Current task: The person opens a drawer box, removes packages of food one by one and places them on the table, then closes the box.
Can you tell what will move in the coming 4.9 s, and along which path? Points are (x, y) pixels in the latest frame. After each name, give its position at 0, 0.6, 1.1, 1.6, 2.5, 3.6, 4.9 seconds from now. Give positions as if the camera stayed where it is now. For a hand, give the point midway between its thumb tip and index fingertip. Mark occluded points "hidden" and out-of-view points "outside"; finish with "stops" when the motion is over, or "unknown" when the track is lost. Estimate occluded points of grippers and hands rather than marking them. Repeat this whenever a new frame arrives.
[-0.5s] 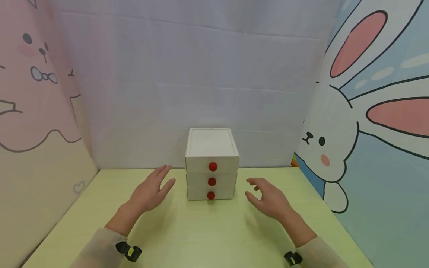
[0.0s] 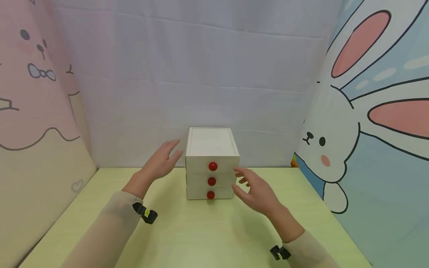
left hand: (179, 145) (192, 136) (197, 137) stops
right hand: (232, 178) (216, 173) (210, 169) (207, 168) (207, 169) (207, 174) (207, 181)

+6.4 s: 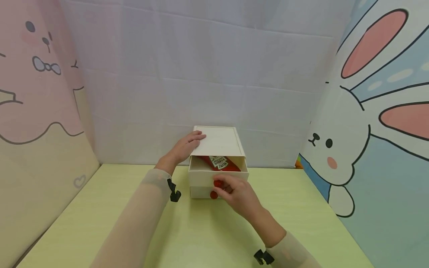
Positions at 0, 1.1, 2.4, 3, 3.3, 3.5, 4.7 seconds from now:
white top drawer with red knob: (219, 175) (219, 178) (219, 181) (220, 182) (220, 183) stops
right hand: (211, 186) (213, 191) (214, 198) (215, 202) (216, 203) (216, 204) (217, 211)

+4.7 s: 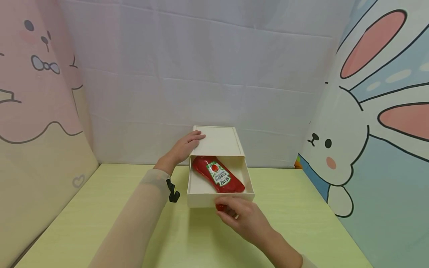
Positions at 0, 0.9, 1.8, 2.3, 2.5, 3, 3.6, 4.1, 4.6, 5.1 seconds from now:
right hand: (215, 210) (216, 214) (215, 217) (218, 210) (221, 185) (215, 181) (214, 181) (212, 175) (211, 172) (218, 176)

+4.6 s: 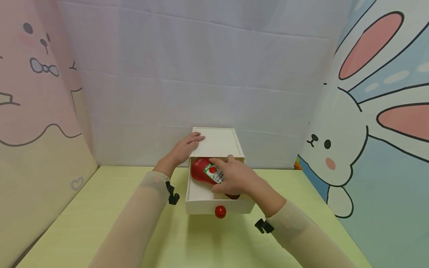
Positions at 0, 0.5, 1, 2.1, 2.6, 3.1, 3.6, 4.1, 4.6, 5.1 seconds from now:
red Heinz ketchup pouch: (217, 175) (224, 177) (230, 178) (271, 140) (281, 147) (283, 161) (280, 175) (275, 177) (276, 179) (278, 181)
right hand: (211, 173) (218, 178) (226, 179) (268, 139) (280, 144) (281, 159) (278, 174) (276, 179) (280, 182) (281, 176)

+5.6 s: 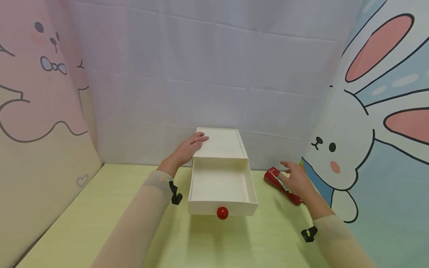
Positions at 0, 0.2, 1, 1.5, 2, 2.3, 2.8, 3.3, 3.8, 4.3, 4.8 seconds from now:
white top drawer with red knob: (222, 190) (222, 190) (222, 190) (222, 190) (222, 190) (222, 190) (222, 189) (222, 187) (222, 186) (221, 183) (221, 180)
right hand: (278, 167) (275, 163) (254, 174) (235, 205) (221, 218) (219, 218) (218, 216) (218, 212) (218, 207) (218, 201) (218, 195)

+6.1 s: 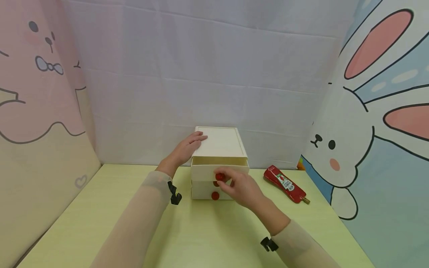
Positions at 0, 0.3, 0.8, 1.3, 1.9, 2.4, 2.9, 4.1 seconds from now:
right hand: (215, 179) (214, 176) (215, 173) (215, 171) (214, 169) (215, 170) (215, 176) (213, 186)

